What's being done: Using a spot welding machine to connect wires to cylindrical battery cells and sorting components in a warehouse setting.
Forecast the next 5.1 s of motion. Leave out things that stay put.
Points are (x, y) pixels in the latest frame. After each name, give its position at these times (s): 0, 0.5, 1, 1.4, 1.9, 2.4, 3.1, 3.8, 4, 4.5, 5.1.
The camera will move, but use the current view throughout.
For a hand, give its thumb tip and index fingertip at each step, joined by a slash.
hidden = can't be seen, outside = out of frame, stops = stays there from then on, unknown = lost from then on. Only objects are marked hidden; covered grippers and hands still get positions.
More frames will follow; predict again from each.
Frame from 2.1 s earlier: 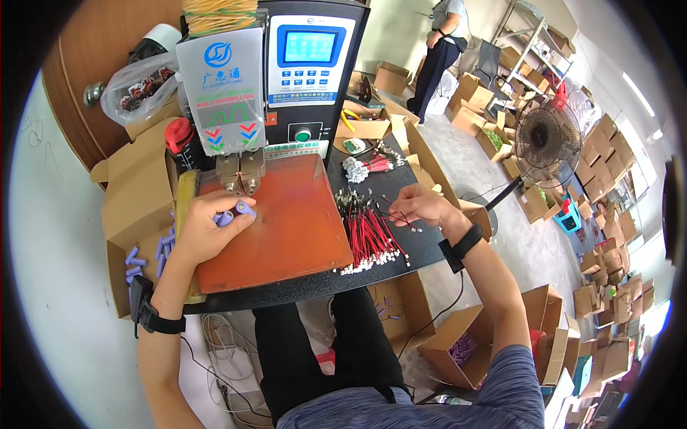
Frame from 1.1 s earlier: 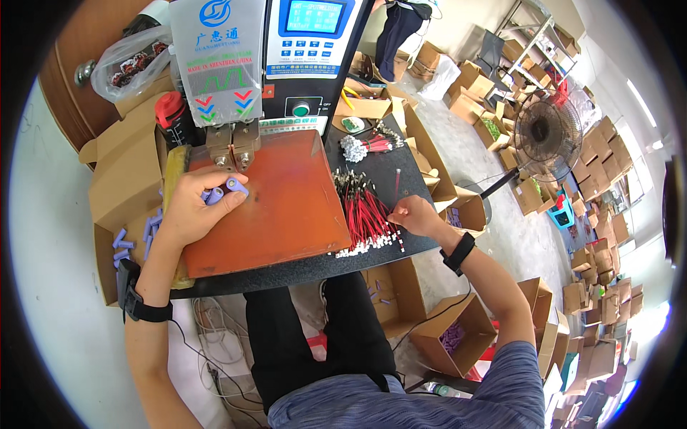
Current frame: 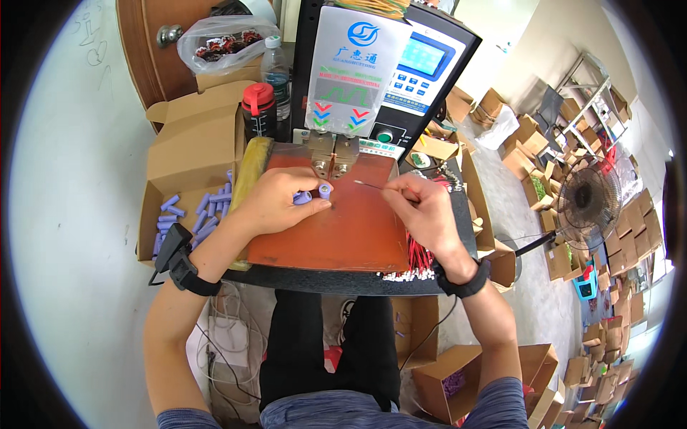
purple battery cell: (324, 192) (329, 189) (329, 189) (328, 189) (313, 180) (316, 186) (327, 188) stops
red and black wire lead: (384, 190) (360, 184) (355, 187) (354, 187) (360, 182) (356, 179) (352, 189) (346, 185) stops
left hand: (327, 207)/(326, 194) (329, 204)/(324, 194) (329, 204)/(322, 194) (329, 204)/(321, 195) (324, 187)/(315, 185) (324, 197)/(320, 186) (328, 203)/(321, 193) (333, 202)/(321, 195) (334, 202)/(321, 195) (333, 200)/(323, 193) (324, 201)/(322, 189)
right hand: (388, 194)/(388, 193) (360, 185)/(363, 189) (353, 190)/(355, 190) (352, 189)/(354, 189) (349, 187)/(356, 176) (355, 180)/(354, 167) (355, 187)/(357, 185) (349, 186)/(351, 184) stops

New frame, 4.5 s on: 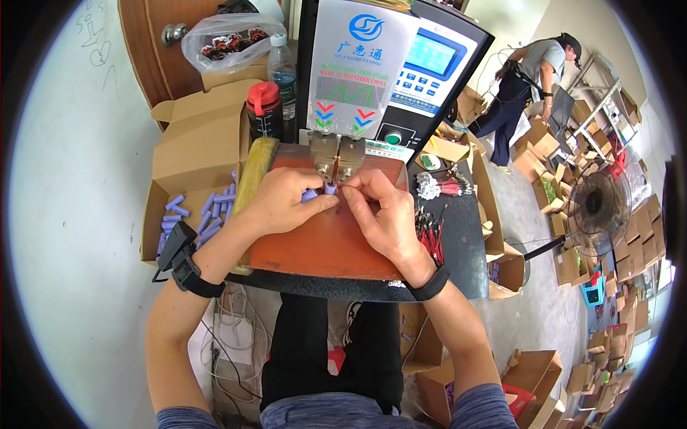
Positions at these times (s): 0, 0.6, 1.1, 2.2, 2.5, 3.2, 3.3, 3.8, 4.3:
purple battery cell: (330, 189) (330, 190) (464, 289) hidden hidden hidden hidden hidden hidden
purple battery cell: (309, 195) (310, 195) (308, 200) (312, 190) (318, 189) (329, 193) stops
red and black wire lead: (347, 188) (348, 188) (486, 281) hidden hidden hidden hidden hidden hidden
red and black wire lead: hidden hidden hidden (453, 250) (451, 242) (388, 187) (369, 181) (356, 188) (351, 186)
left hand: (336, 204)/(326, 195) (327, 204)/(325, 191) (331, 220)/(304, 197) (326, 208)/(314, 192) (323, 205)/(320, 186) (331, 210)/(320, 200) (331, 210)/(318, 200) (329, 205)/(324, 196) (328, 203)/(325, 192)
right hand: (348, 189)/(354, 185) (348, 189)/(354, 185) (478, 284)/(478, 282) (450, 229)/(451, 229) (454, 223)/(452, 224) (392, 193)/(388, 189) (372, 184)/(366, 181) (355, 190)/(355, 185) (350, 192)/(351, 188)

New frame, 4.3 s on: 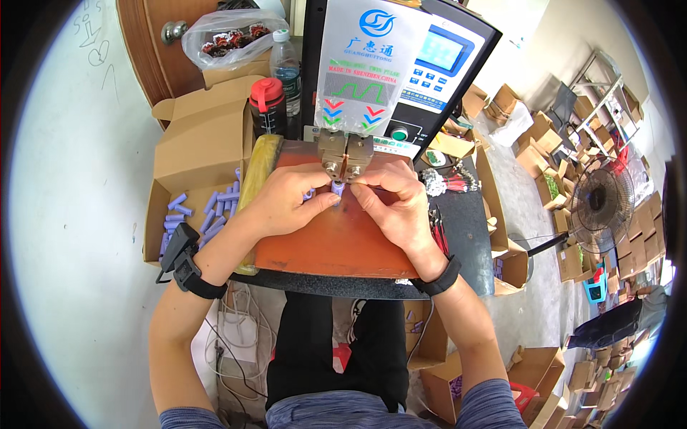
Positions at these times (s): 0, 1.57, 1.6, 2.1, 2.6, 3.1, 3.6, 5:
purple battery cell: (337, 189) (337, 188) (337, 188) (336, 188) (335, 186) (367, 195) hidden hidden
purple battery cell: (309, 194) (306, 196) (306, 196) (307, 196) (306, 194) (301, 188) (304, 176) (323, 187)
red and black wire lead: (357, 183) (357, 188) (357, 188) (353, 188) (352, 188) (389, 199) hidden hidden
left hand: (335, 200)/(331, 190) (336, 201)/(326, 196) (337, 202)/(326, 196) (336, 200)/(325, 196) (331, 198)/(331, 191) (325, 189)/(318, 191) (311, 180)/(319, 173) (336, 200)/(336, 190)
right hand: (356, 189)/(358, 186) (361, 184)/(361, 179) (360, 185)/(361, 180) (354, 188)/(356, 182) (354, 188)/(356, 181) (393, 201)/(393, 198) (472, 286)/(473, 279) (432, 256)/(423, 258)

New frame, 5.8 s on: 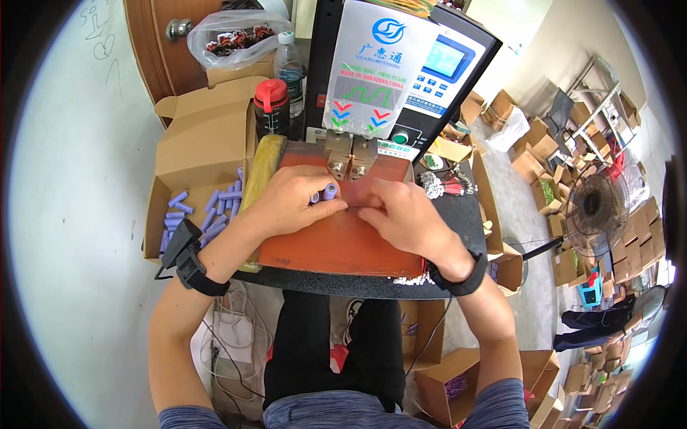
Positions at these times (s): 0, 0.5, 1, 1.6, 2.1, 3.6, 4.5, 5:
purple battery cell: (330, 192) (339, 190) (341, 189) (339, 189) (335, 186) (342, 188) (341, 191) (466, 284)
purple battery cell: (315, 197) (311, 194) (313, 197) (313, 196) (312, 193) (318, 195) (317, 195) (304, 181)
red and black wire lead: (363, 204) (366, 185) (366, 187) (362, 187) (376, 187) (355, 189) (356, 190) (485, 279)
left hand: (342, 209)/(329, 196) (339, 207)/(329, 195) (338, 203)/(333, 195) (338, 203)/(331, 195) (337, 194)/(332, 186) (343, 200)/(330, 195) (338, 200)/(330, 197) (323, 179)/(325, 180)
right hand: (366, 214)/(367, 205) (366, 190)/(364, 186) (368, 192)/(366, 187) (364, 192)/(362, 186) (371, 191)/(371, 180) (356, 191)/(358, 184) (355, 193)/(358, 185) (476, 284)/(473, 282)

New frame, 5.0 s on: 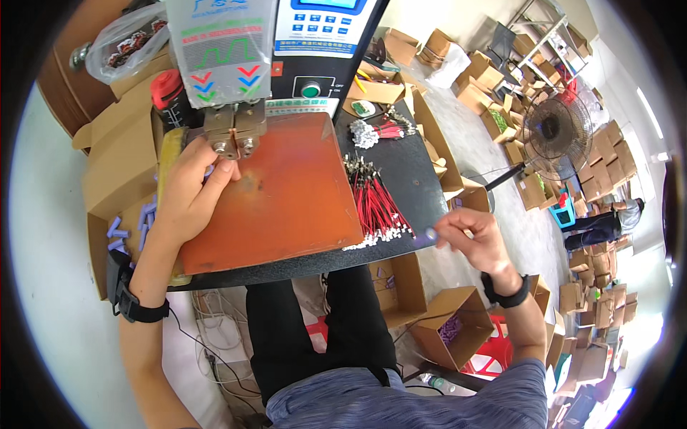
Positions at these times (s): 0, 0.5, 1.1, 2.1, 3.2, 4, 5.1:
purple battery cell: (209, 171) (217, 168) (229, 167) (246, 167) stops
red and black wire lead: hidden (406, 226) (399, 201) (319, 146) (275, 153) (270, 155) (271, 160)
left hand: (228, 161)/(232, 161) (239, 176)/(222, 170) (239, 179)/(233, 157) (247, 180)/(241, 170) (255, 180)/(250, 167) (255, 178)/(251, 165) (252, 177)/(243, 173)
right hand: (438, 235)/(434, 233) (407, 227)/(414, 225) (394, 205)/(404, 207) (338, 148)/(332, 147) (271, 159)/(271, 157) (267, 163)/(266, 159) (276, 157)/(274, 150)

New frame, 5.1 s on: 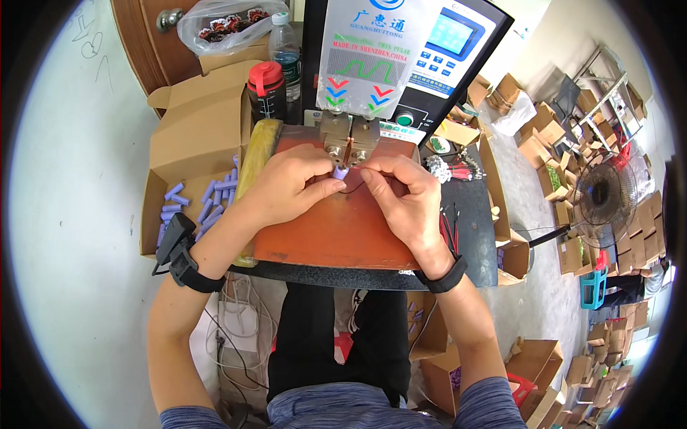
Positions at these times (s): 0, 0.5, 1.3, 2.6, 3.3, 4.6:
purple battery cell: (340, 174) (341, 174) (337, 174) (363, 172) (349, 177) (344, 178)
red and black wire lead: (362, 175) (360, 175) (354, 175) (388, 171) (373, 175) (365, 177)
left hand: (339, 186)/(330, 180) (341, 187)/(332, 183) (337, 185)/(333, 176) (228, 234)/(215, 181) (209, 204)/(210, 178) (239, 196)/(222, 187)
right hand: (368, 173)/(367, 167) (365, 175)/(367, 169) (359, 176)/(362, 170) (384, 169)/(388, 168) (372, 174)/(375, 173) (365, 176)/(365, 175)

